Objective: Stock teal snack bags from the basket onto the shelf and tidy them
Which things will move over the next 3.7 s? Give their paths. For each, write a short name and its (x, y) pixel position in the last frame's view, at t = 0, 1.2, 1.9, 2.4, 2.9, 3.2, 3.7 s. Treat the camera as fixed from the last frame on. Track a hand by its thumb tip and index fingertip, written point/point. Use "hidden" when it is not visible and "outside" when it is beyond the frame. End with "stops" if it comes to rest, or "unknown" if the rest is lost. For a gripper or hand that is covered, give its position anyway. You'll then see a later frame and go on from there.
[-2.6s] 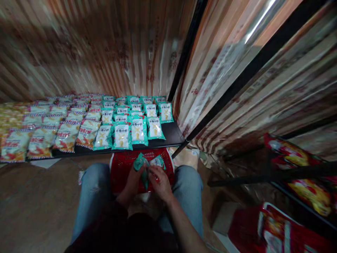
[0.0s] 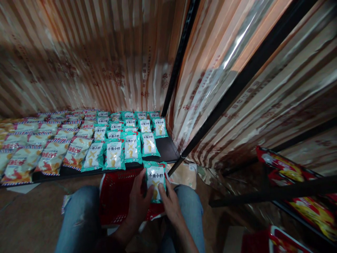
teal snack bag: (156, 181) (169, 137) (166, 135) (164, 134) (164, 134) (164, 135) (163, 137)
left hand: (151, 189)/(144, 174) (171, 146)/(166, 136) (170, 139)/(162, 135) (169, 139)/(162, 135) (169, 143)/(162, 136) (170, 144)/(163, 136) (172, 163)/(173, 153)
right hand: (160, 185)/(158, 176) (173, 139)/(173, 134) (170, 138)/(171, 130) (168, 137)/(170, 130) (166, 138)/(170, 131) (167, 139)/(171, 132) (172, 153)/(173, 145)

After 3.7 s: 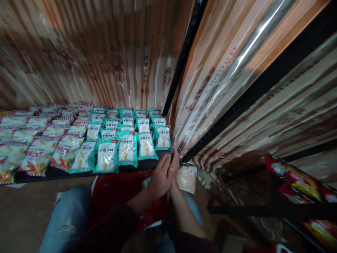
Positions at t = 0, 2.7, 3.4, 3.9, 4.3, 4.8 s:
teal snack bag: (146, 183) (129, 200) (122, 203) (137, 201) (142, 203) (144, 198)
right hand: (170, 157)/(173, 148) (139, 190)/(135, 186) (130, 209)/(131, 188) (142, 191)/(138, 187) (152, 184)/(143, 188) (156, 184)/(146, 184)

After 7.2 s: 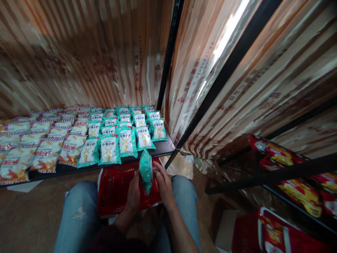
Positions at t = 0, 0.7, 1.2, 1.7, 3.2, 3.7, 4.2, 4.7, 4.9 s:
teal snack bag: (146, 171) (154, 160) (164, 141) (162, 136) stops
left hand: (139, 172)/(143, 170) (151, 167)/(148, 165) (159, 152)/(157, 144) (160, 144)/(158, 139) (151, 155)/(152, 146) (150, 157)/(152, 147) (152, 154)/(152, 144) stops
right hand: (157, 171)/(153, 163) (159, 169)/(162, 159) (171, 148)/(173, 139) (164, 140)/(171, 131) (163, 140)/(169, 132) (158, 144)/(162, 134) (140, 121)/(138, 115) (138, 119)/(136, 115) (135, 119)/(133, 115)

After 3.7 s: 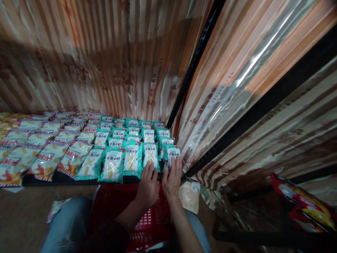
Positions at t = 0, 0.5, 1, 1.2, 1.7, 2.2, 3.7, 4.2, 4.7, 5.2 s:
left hand: (154, 181)/(158, 170) (158, 178)/(159, 166) (159, 178)/(159, 164) (157, 179)/(159, 165) (124, 175)/(123, 160) (129, 173)/(127, 160) (131, 171)/(126, 159) (134, 176)/(128, 162) stops
right hand: (167, 168)/(172, 157) (149, 138)/(148, 131) (146, 135)/(145, 130) (145, 134)/(142, 130) (138, 144)/(137, 139) (141, 149)/(135, 143) (140, 147)/(138, 147) (142, 146)/(139, 145) (145, 150)/(146, 143) (151, 166)/(150, 155)

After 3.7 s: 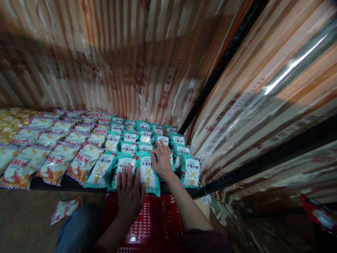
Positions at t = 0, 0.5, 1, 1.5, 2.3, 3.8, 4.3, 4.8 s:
teal snack bag: (148, 174) (148, 173) (149, 172) (150, 173) (149, 171) (145, 168) stops
left hand: (144, 183)/(140, 168) (146, 188)/(142, 172) (147, 189)/(142, 173) (146, 188)/(143, 174) (139, 187)/(140, 174) (135, 185)/(133, 173) (131, 184)/(131, 172) (132, 182)/(131, 170)
right hand: (153, 155)/(150, 154) (156, 154)/(152, 153) (160, 159)/(161, 151) (165, 177)/(164, 165) (151, 180)/(156, 167) (148, 182)/(144, 173) stops

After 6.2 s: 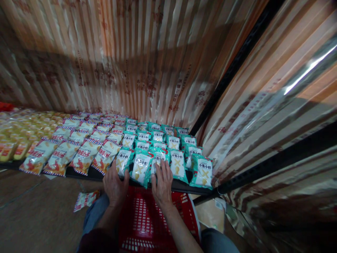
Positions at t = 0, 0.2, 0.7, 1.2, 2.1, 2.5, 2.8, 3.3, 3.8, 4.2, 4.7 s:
left hand: (126, 169)/(115, 159) (127, 165)/(116, 157) (128, 167)/(120, 157) (139, 177)/(134, 164) (143, 179)/(142, 168) (151, 180)/(145, 167) (149, 178)/(143, 166) (147, 177)/(143, 165) (148, 177)/(145, 165) (153, 180)/(153, 169) (156, 181)/(156, 169)
right hand: (154, 175)/(155, 164) (147, 175)/(153, 162) (143, 171)/(152, 157) (145, 170)/(152, 157) (158, 175)/(159, 166) (159, 175)/(159, 167) (160, 175)/(160, 167) (165, 171)/(165, 163) (163, 173)/(164, 163) (172, 172)/(175, 162) (171, 170)/(175, 162)

